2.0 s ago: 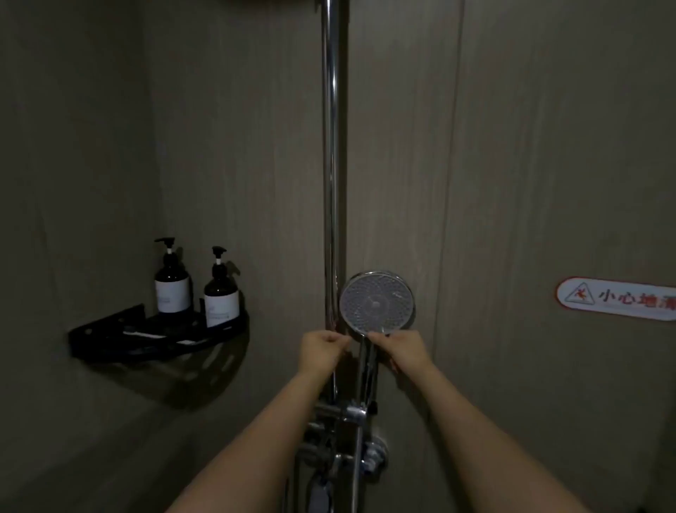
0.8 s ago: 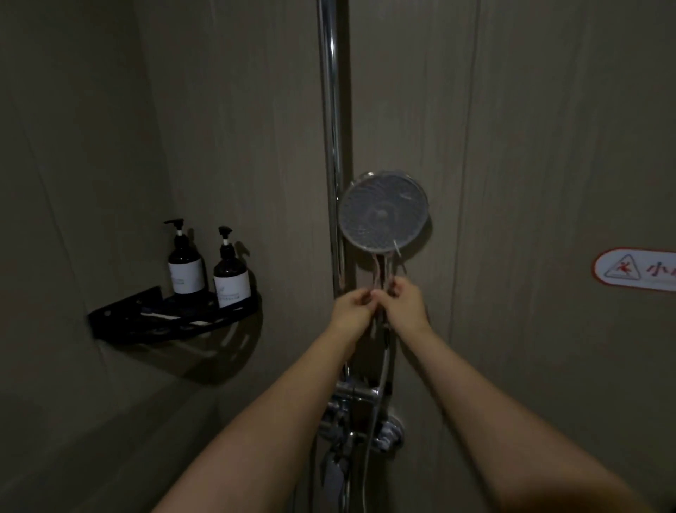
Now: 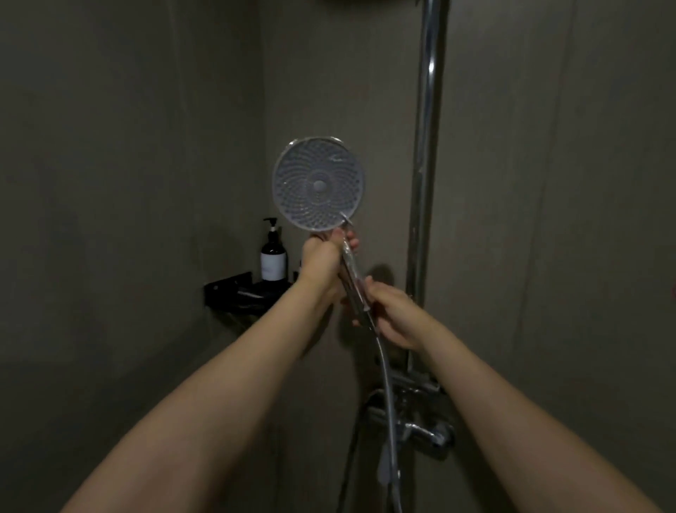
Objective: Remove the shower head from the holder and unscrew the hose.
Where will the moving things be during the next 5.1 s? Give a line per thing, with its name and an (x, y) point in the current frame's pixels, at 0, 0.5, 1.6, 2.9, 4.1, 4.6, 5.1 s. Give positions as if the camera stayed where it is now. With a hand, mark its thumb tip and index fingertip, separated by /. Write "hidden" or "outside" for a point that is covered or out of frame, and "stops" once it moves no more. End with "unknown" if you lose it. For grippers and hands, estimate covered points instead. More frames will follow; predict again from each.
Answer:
round chrome shower head: (324, 204) (186, 236) (173, 235) (177, 238) (183, 241) stops
metal shower hose: (390, 413) (291, 435) (285, 430) (287, 437) (295, 435) (292, 432) (288, 433)
left hand: (341, 228)/(348, 228) (211, 252)/(231, 263) (200, 253)/(210, 259) (202, 255)/(211, 263) (209, 258)/(214, 266) stops
right hand: (361, 279)/(346, 288) (259, 332)/(249, 350) (255, 325)/(243, 335) (255, 330)/(243, 346) (251, 345)/(247, 345) (249, 341)/(245, 344) (245, 348)/(252, 341)

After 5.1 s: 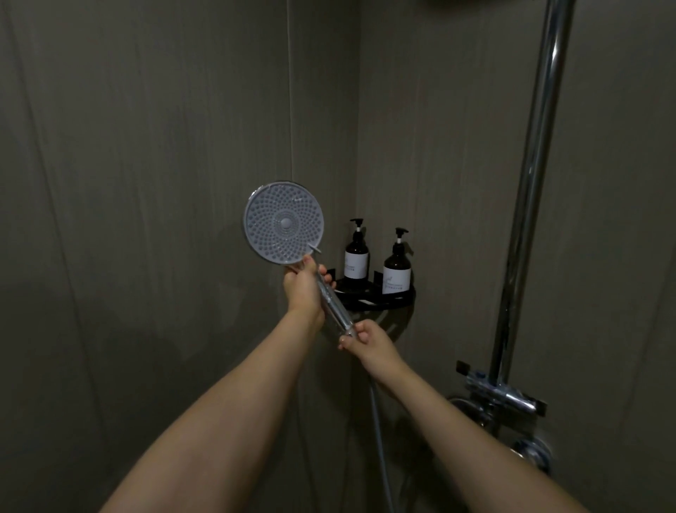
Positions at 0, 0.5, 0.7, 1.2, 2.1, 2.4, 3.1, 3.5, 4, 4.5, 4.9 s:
round chrome shower head: (292, 238) (306, 232) (310, 232) (311, 235) (305, 240) (303, 239) (307, 241) (317, 240) (323, 235) (326, 241) (354, 247)
metal shower hose: (378, 423) (368, 428) (374, 430) (374, 434) (381, 440) (383, 437) (383, 440) (385, 442) (389, 441) (418, 447) (504, 477)
left hand: (309, 256)/(314, 263) (321, 254)/(324, 256) (324, 254)/(327, 255) (325, 255)/(327, 259) (322, 261)/(326, 264) (321, 260)/(325, 262) (324, 260)/(328, 266) (332, 261)/(336, 265) (338, 255)/(342, 261) (340, 261)/(342, 265) (364, 268)/(369, 268)
right hand: (339, 339)/(346, 333) (345, 335)/(339, 340) (341, 338)/(344, 339) (348, 337)/(343, 342) (348, 345)/(348, 343) (350, 339)/(351, 325) (348, 344)/(354, 343) (362, 336)/(355, 344) (367, 334)/(357, 338) (404, 352)/(400, 333) (494, 388)/(492, 380)

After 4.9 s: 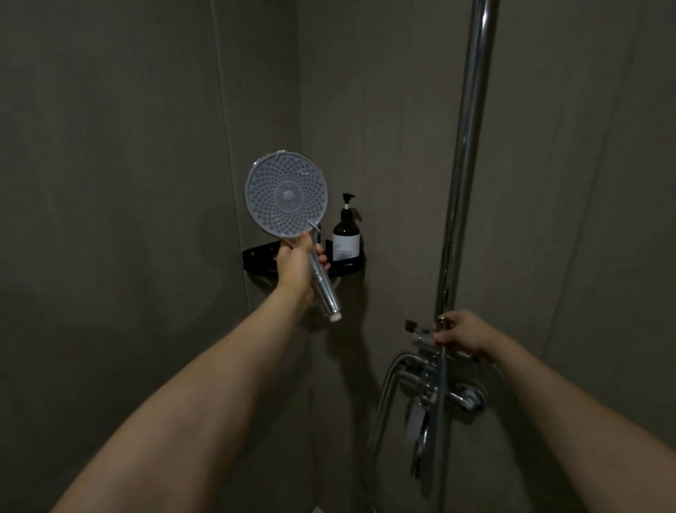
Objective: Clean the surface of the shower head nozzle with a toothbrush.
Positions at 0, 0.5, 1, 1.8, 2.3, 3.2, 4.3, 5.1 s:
round chrome shower head: (293, 213) (322, 221) (314, 228) (274, 219) (193, 219) (198, 244) (228, 237) (234, 233)
metal shower hose: (441, 418) (485, 435) (480, 428) (374, 394) stops
white toothbrush: (311, 269) (311, 269) (311, 269) (311, 269) (311, 269) (264, 211) (257, 193) (281, 198)
left hand: (305, 234)/(310, 234) (333, 242)/(337, 240) (325, 249)/(328, 247) (286, 240)/(290, 241) (200, 245)/(203, 250) (194, 263)/(198, 269) (228, 259)/(232, 266) (234, 256)/(235, 262)
right hand: (435, 341)/(433, 334) (477, 344)/(477, 337) (460, 346)/(461, 338) (383, 310)/(383, 310) (300, 244)/(302, 245) (284, 235)/(280, 233) (287, 210)/(285, 223) (308, 216)/(305, 221)

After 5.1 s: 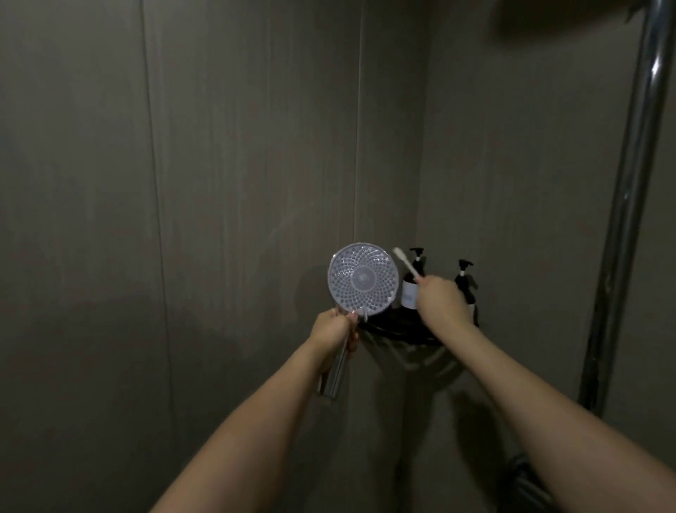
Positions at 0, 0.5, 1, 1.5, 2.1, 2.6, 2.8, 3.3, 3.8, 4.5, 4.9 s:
white toothbrush: (413, 271) (364, 298) (371, 306) (421, 296) (356, 317) (378, 307) (382, 294) (382, 310) (391, 275) (365, 288) (400, 279)
left hand: (356, 313)/(357, 320) (363, 323)/(367, 330) (358, 319)/(362, 326) (351, 320)/(356, 326) (354, 325)/(356, 330) (357, 317)/(358, 321) (354, 317)/(353, 321) (352, 311)/(352, 316) (352, 322)/(355, 325) (348, 319)/(349, 322) (325, 295)/(349, 319)
right hand: (429, 284)/(423, 288) (379, 305)/(374, 306) (385, 315)/(381, 321) (436, 312)/(429, 317) (367, 320)/(372, 330) (388, 316)/(389, 324) (393, 306)/(391, 313) (390, 317)/(395, 332) (400, 286)/(394, 298) (376, 299)/(374, 304) (411, 290)/(408, 296)

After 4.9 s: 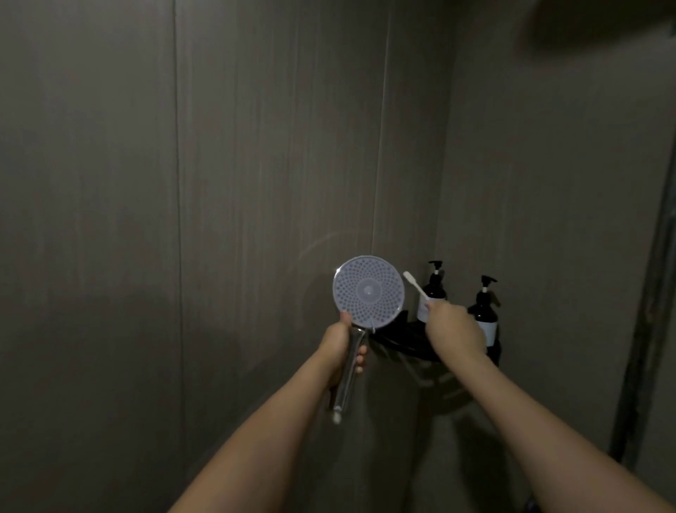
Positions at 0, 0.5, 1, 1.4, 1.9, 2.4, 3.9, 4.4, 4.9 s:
round chrome shower head: (365, 305) (364, 294) (373, 287) (386, 282) (388, 281) (376, 275) (355, 277) (350, 273) (388, 309)
white toothbrush: (423, 294) (410, 316) (399, 327) (404, 320) (394, 382) (399, 383) (419, 381) (424, 360) (416, 276)
left hand: (343, 308)/(369, 334) (340, 297)/(376, 321) (350, 294)/(384, 313) (363, 289)/(394, 306) (363, 287)/(395, 308) (353, 282)/(382, 300) (334, 287)/(367, 307) (330, 284)/(362, 301) (366, 311)/(386, 337)
right hand: (434, 307)/(429, 312) (419, 323)/(426, 346) (407, 329)/(420, 349) (409, 324)/(415, 342) (399, 377)/(409, 389) (402, 380)/(421, 399) (419, 377)/(430, 383) (430, 361)/(442, 383) (427, 288)/(424, 294)

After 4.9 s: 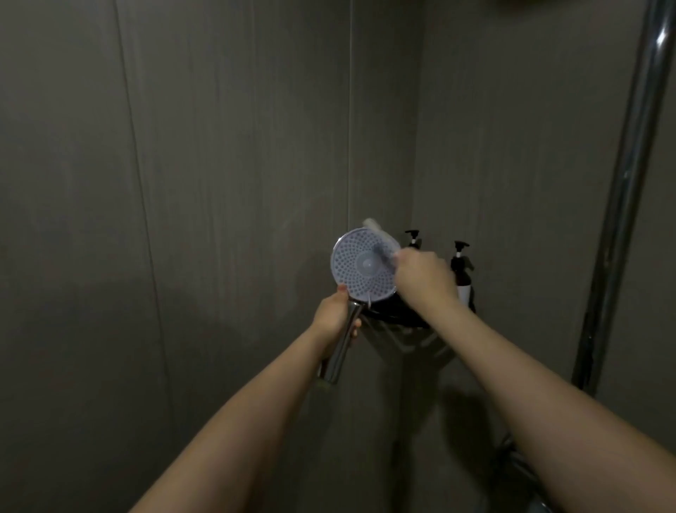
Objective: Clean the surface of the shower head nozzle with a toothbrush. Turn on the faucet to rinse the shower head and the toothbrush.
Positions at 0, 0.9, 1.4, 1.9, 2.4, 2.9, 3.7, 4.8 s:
round chrome shower head: (362, 278) (364, 277) (390, 294) (414, 316) (425, 326) (442, 331) (443, 329) (451, 336)
white toothbrush: (388, 243) (409, 290) (474, 312) (435, 365) (445, 390) (453, 397) (455, 394) (464, 400)
chrome faucet knob: hidden hidden hidden (558, 492) (557, 483) stops
left hand: (341, 281)/(362, 305) (345, 282)/(366, 296) (371, 297)/(390, 317) (435, 347)/(431, 345) (443, 364)/(436, 351) (455, 370)/(449, 358) (456, 366)/(451, 355) (466, 374)/(460, 363)
right hand: (398, 254)/(396, 261) (420, 302)/(415, 312) (478, 324)/(471, 332) (442, 379)/(436, 367) (569, 445)/(561, 452) (555, 459)/(546, 458) (552, 452)/(540, 475) (547, 454)/(534, 462)

